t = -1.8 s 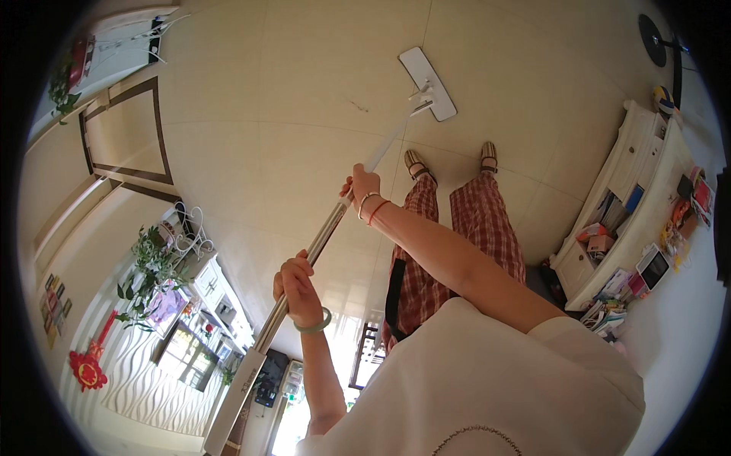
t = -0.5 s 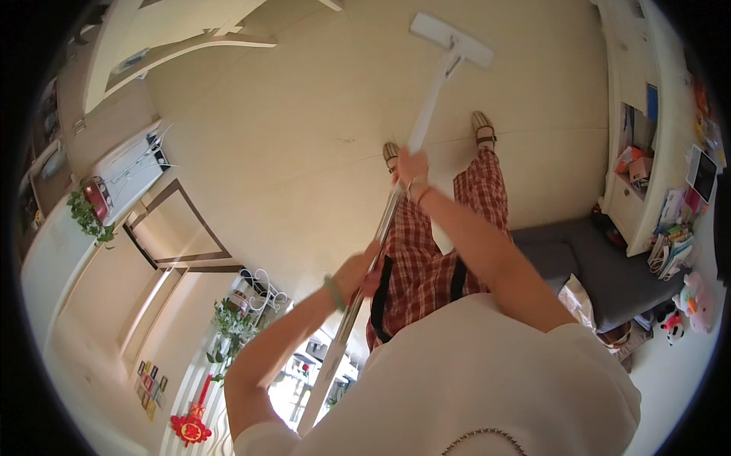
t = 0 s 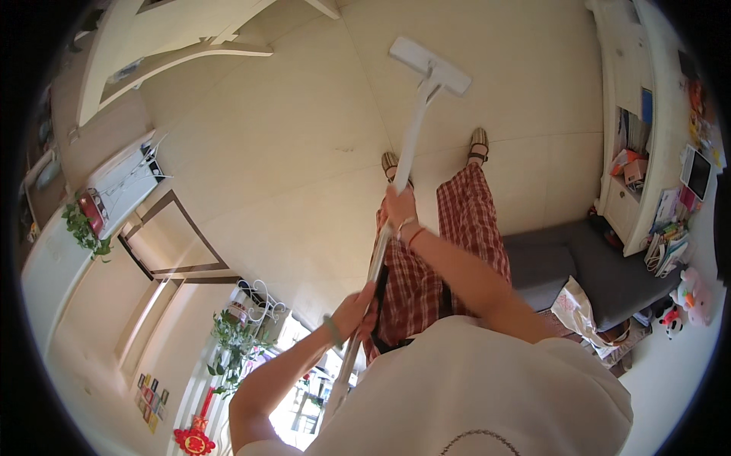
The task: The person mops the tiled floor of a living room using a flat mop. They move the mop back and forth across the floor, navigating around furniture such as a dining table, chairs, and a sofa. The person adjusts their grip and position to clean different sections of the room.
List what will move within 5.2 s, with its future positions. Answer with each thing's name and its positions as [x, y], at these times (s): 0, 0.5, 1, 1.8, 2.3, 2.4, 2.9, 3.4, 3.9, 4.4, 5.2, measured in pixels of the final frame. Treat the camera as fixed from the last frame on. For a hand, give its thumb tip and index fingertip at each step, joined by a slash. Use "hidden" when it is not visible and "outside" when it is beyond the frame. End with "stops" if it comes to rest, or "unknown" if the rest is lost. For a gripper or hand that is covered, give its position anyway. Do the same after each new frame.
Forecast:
white flat mop: [403, 169] [435, 117] [369, 214] [467, 138] [349, 231] [355, 228] [546, 149] [497, 201] [343, 237] [490, 219] [472, 259]
left hand: [375, 279]/[375, 306] [398, 236]/[398, 260] [330, 325]/[333, 348] [417, 233]/[407, 256] [300, 330]/[293, 349] [305, 323]/[298, 343] [498, 210]/[477, 228] [427, 264]/[413, 276] [277, 319]/[266, 339] [427, 270]/[400, 285] [407, 293]/[389, 301]
right hand: [389, 181]/[390, 195] [415, 129]/[418, 142] [348, 235]/[360, 234] [441, 146]/[445, 153] [324, 250]/[331, 252] [331, 244]/[338, 246] [519, 144]/[515, 150] [468, 197]/[467, 204] [313, 245]/[317, 249] [463, 208]/[457, 216] [449, 243]/[443, 246]

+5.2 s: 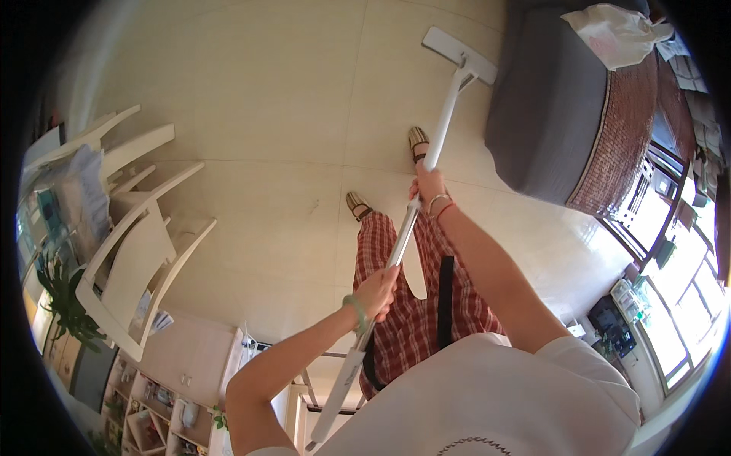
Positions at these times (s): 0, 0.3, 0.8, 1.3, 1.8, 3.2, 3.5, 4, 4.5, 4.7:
white flat mop: [435, 148] [344, 251] [362, 224] [438, 181] [326, 281] [235, 247] [294, 318] [281, 320] [244, 255] [284, 288]
left hand: [395, 265]/[390, 291] [311, 360]/[313, 376] [336, 331]/[333, 354] [411, 287]/[405, 305] [313, 371]/[316, 379] [282, 324]/[292, 331] [327, 388]/[336, 396] [311, 388]/[320, 402] [270, 309]/[286, 319] [305, 348]/[315, 358]
right hand: [414, 165]/[416, 173] [329, 262]/[334, 267] [348, 236]/[351, 247] [419, 187]/[421, 196] [319, 290]/[322, 297] [256, 241]/[263, 249] [304, 328]/[311, 324] [290, 328]/[297, 328] [263, 248]/[271, 253] [295, 292]/[305, 294]

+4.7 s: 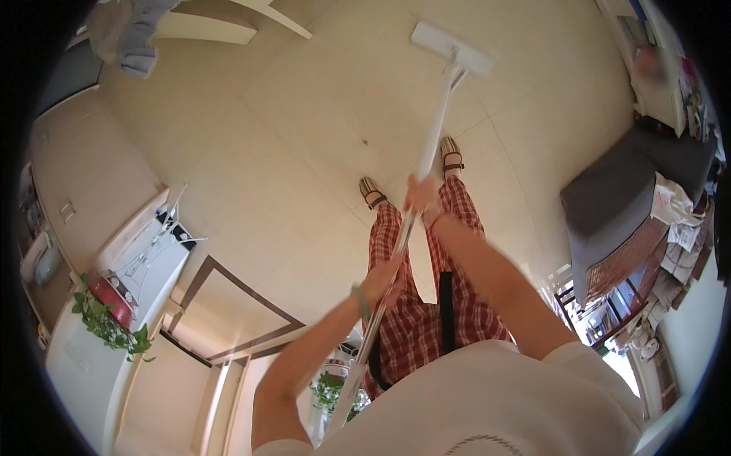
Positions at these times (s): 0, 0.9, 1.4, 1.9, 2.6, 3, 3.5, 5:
white flat mop: [428, 157] [497, 88] [388, 247] [446, 200] [518, 218] [367, 254] [471, 249] [386, 260]
left hand: [400, 254]/[397, 279] [485, 160]/[475, 191] [350, 336]/[347, 360] [403, 283]/[388, 308] [482, 260]/[465, 273] [329, 343]/[321, 364] [435, 319]/[420, 337] [362, 355]/[356, 368]
right hand: [408, 175]/[410, 187] [477, 99]/[474, 111] [368, 261]/[373, 266] [421, 211]/[420, 220] [495, 212]/[488, 219] [331, 268]/[328, 273] [446, 252]/[444, 257] [364, 269]/[364, 274]

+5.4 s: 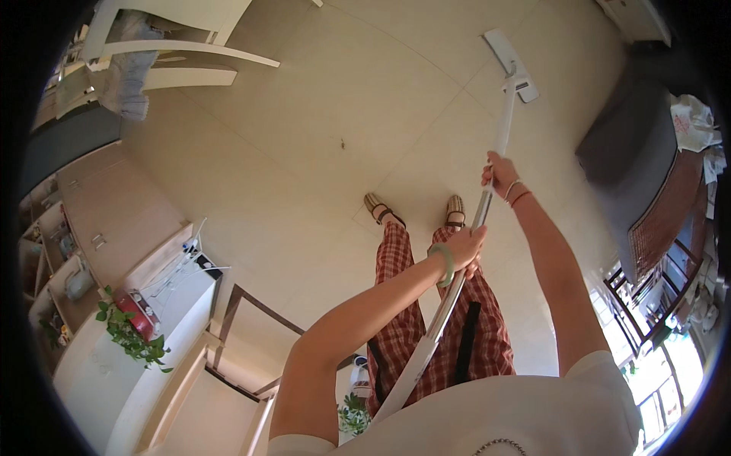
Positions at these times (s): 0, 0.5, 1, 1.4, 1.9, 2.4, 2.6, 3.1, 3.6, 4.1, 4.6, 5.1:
white flat mop: [504, 137] [355, 188] [321, 172] [268, 62] [278, 93] [362, 172] [379, 226] [324, 112] [342, 229] [289, 181] [359, 218] [342, 266]
left hand: [483, 227]/[470, 247] [334, 301]/[342, 314] [324, 285]/[327, 306] [276, 129]/[290, 142] [310, 153]/[325, 168] [398, 278]/[412, 294] [413, 337]/[423, 356] [366, 204]/[378, 228] [389, 327]/[405, 345] [339, 253]/[358, 263] [409, 313]/[422, 334] [372, 374]/[381, 383]
right hand: [483, 152]/[484, 163] [347, 210]/[352, 221] [324, 198]/[332, 204] [284, 86]/[292, 91] [295, 113]/[304, 116] [375, 199]/[390, 192] [388, 253]/[400, 252] [347, 138]/[359, 145] [361, 254]/[375, 254] [315, 195]/[327, 195] [381, 233]/[397, 230] [358, 284]/[371, 290]

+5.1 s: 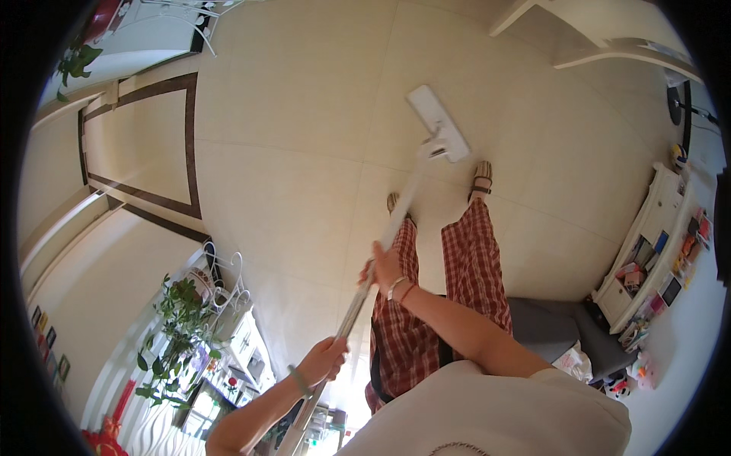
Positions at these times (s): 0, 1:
white flat mop: [394, 225] [431, 179]
left hand: [347, 340]/[347, 353] [388, 291]/[391, 306]
right hand: [373, 241]/[374, 254] [414, 192]/[412, 203]

